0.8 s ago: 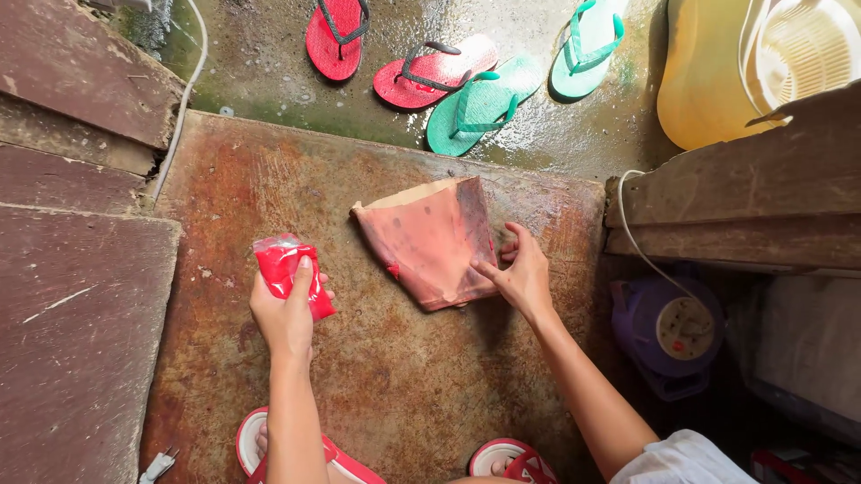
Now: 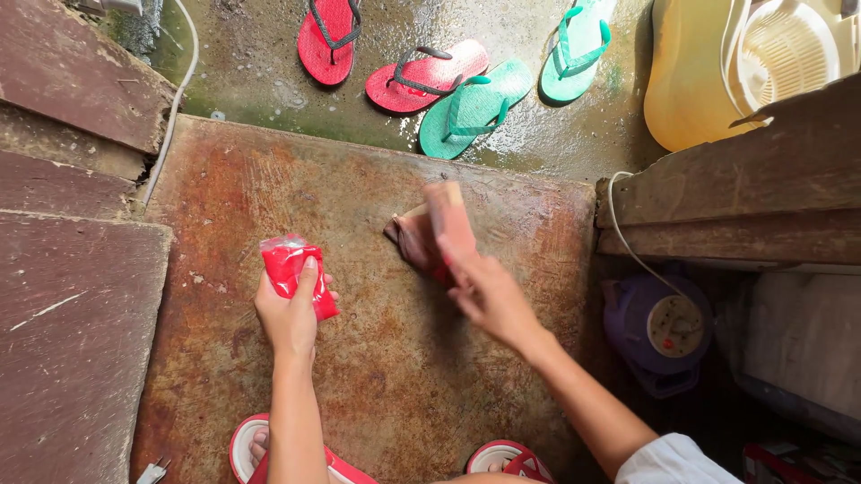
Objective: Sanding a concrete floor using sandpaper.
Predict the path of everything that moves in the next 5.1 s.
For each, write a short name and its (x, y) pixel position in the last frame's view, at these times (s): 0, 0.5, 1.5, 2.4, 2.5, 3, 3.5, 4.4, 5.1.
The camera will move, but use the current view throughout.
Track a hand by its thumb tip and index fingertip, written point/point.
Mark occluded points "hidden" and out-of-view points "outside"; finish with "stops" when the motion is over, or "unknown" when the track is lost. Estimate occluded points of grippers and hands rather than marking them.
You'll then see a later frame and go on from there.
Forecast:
folded pinkish-brown sandpaper: (433, 237) (430, 244) (557, 227) (576, 236) (583, 224) (415, 207) (527, 260) (272, 184) (171, 207)
red plastic packet: (296, 276) (293, 267) (306, 275) (361, 251) (362, 251) (338, 262) (223, 323) (174, 341) (179, 345)
left hand: (311, 260)/(301, 251) (307, 255)/(298, 246) (322, 259)/(310, 247) (376, 240)/(364, 228) (378, 240)/(367, 229) (355, 250)/(343, 240) (235, 304)/(223, 296) (181, 326)/(180, 316) (189, 328)/(189, 318)
right hand: (464, 290)/(451, 239) (427, 264)/(424, 225) (528, 234)/(541, 202) (560, 244)/(589, 219) (566, 227)/(595, 203) (400, 231)/(412, 190) (496, 271)/(508, 243) (265, 202)/(259, 163) (164, 243)/(150, 209)

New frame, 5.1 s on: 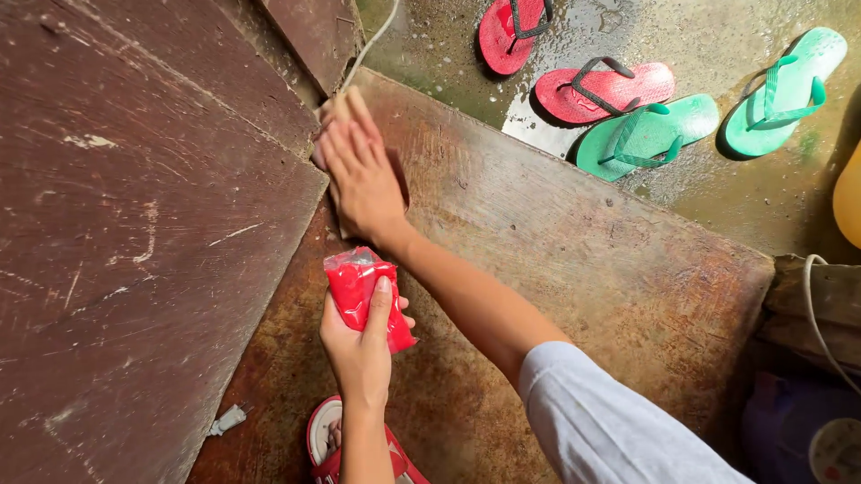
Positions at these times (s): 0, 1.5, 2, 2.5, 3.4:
folded pinkish-brown sandpaper: (350, 145) (441, 382) (644, 257) (718, 315) (815, 289)
red plastic packet: (366, 296) (404, 304) (473, 295) (610, 286) (799, 291)
left hand: (384, 281)/(375, 270) (424, 290)/(411, 275) (496, 279)/(480, 264) (640, 275)/(620, 256) (840, 287)/(807, 261)
right hand: (332, 182)/(328, 142) (442, 414)/(411, 383) (626, 270)/(630, 246) (695, 331)/(729, 305) (785, 305)/(821, 276)

